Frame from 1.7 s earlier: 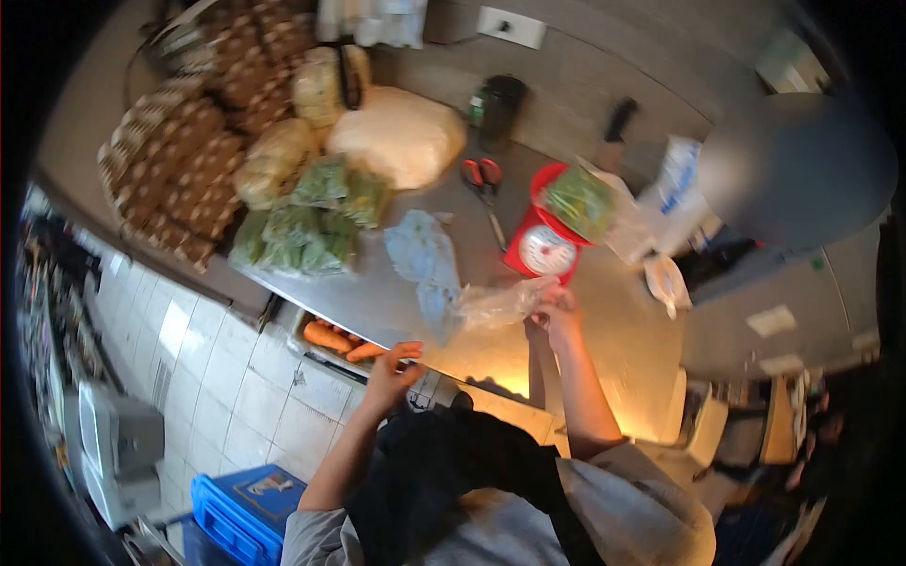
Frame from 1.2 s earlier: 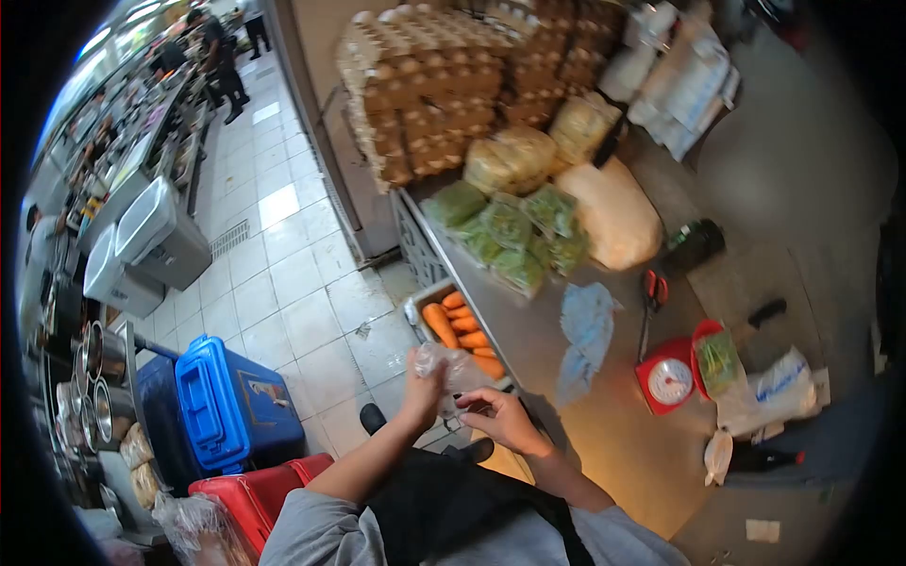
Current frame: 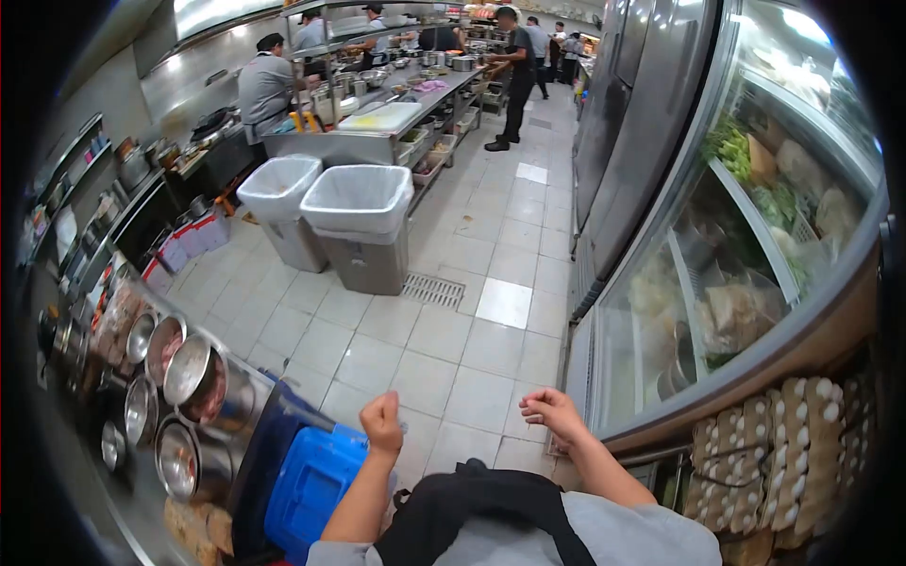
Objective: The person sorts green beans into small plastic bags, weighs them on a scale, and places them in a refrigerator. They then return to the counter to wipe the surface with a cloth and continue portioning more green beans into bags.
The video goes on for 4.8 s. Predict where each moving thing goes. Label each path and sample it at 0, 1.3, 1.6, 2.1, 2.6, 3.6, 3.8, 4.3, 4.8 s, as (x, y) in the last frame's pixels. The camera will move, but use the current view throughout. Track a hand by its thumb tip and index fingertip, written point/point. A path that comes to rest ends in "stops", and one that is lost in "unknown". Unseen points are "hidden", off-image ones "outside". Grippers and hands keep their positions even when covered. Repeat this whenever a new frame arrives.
left hand: (392, 394)/(389, 417) (478, 281)/(493, 259) (519, 370)/(554, 353) (563, 524)/(608, 519) outside unknown
right hand: (528, 402)/(526, 400) (510, 286)/(511, 292) (527, 429)/(529, 430) outside unknown

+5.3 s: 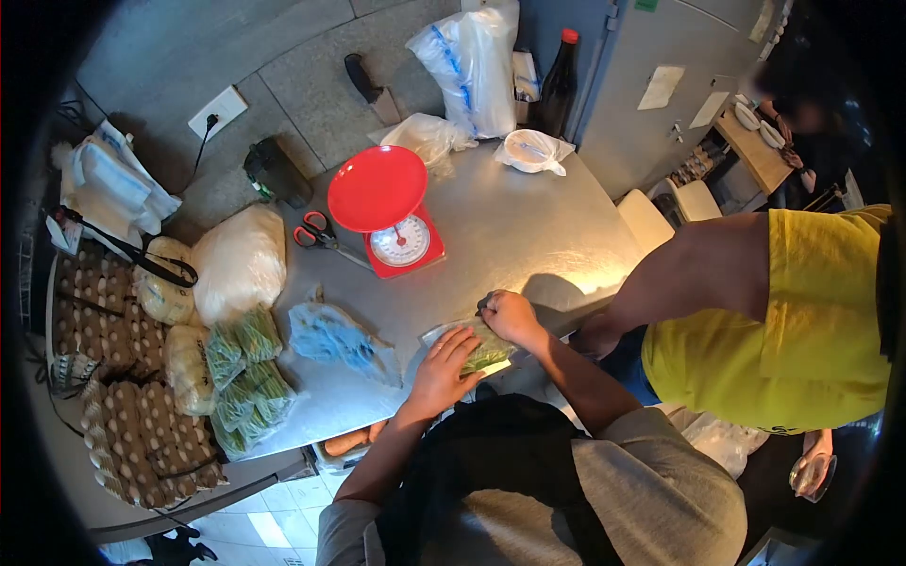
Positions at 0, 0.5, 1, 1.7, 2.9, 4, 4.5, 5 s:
clear bag of green beans: (480, 345) (477, 347) (430, 352) (499, 361) (511, 318) stops
blue cleaning cloth: (338, 338) (338, 338) (338, 338) (400, 327) (421, 311) hidden (423, 284) (428, 282)
left hand: (475, 373)/(478, 339) (464, 358)/(459, 326) (439, 378)/(430, 353) (421, 324)/(392, 301) (448, 319)/(425, 287) unknown
right hand: (484, 312)/(489, 311) (484, 309)/(492, 309) (451, 369)/(437, 343) (513, 375)/(506, 354) (524, 330)/(520, 318) stops

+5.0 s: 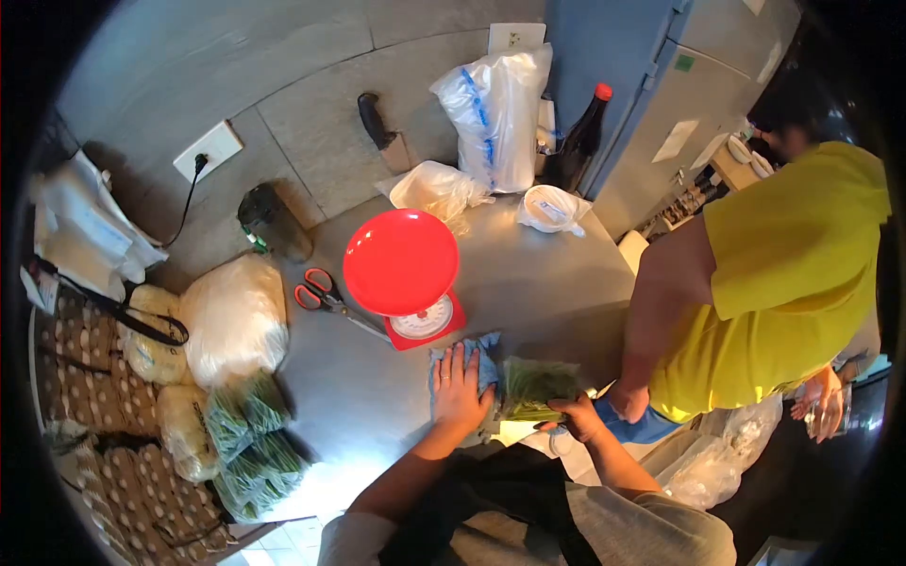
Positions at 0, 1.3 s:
clear bag of green beans: (539, 389) outside
blue cleaning cloth: (466, 372) outside
left hand: (491, 388)/(473, 352) outside
right hand: (551, 405)/(548, 389) outside

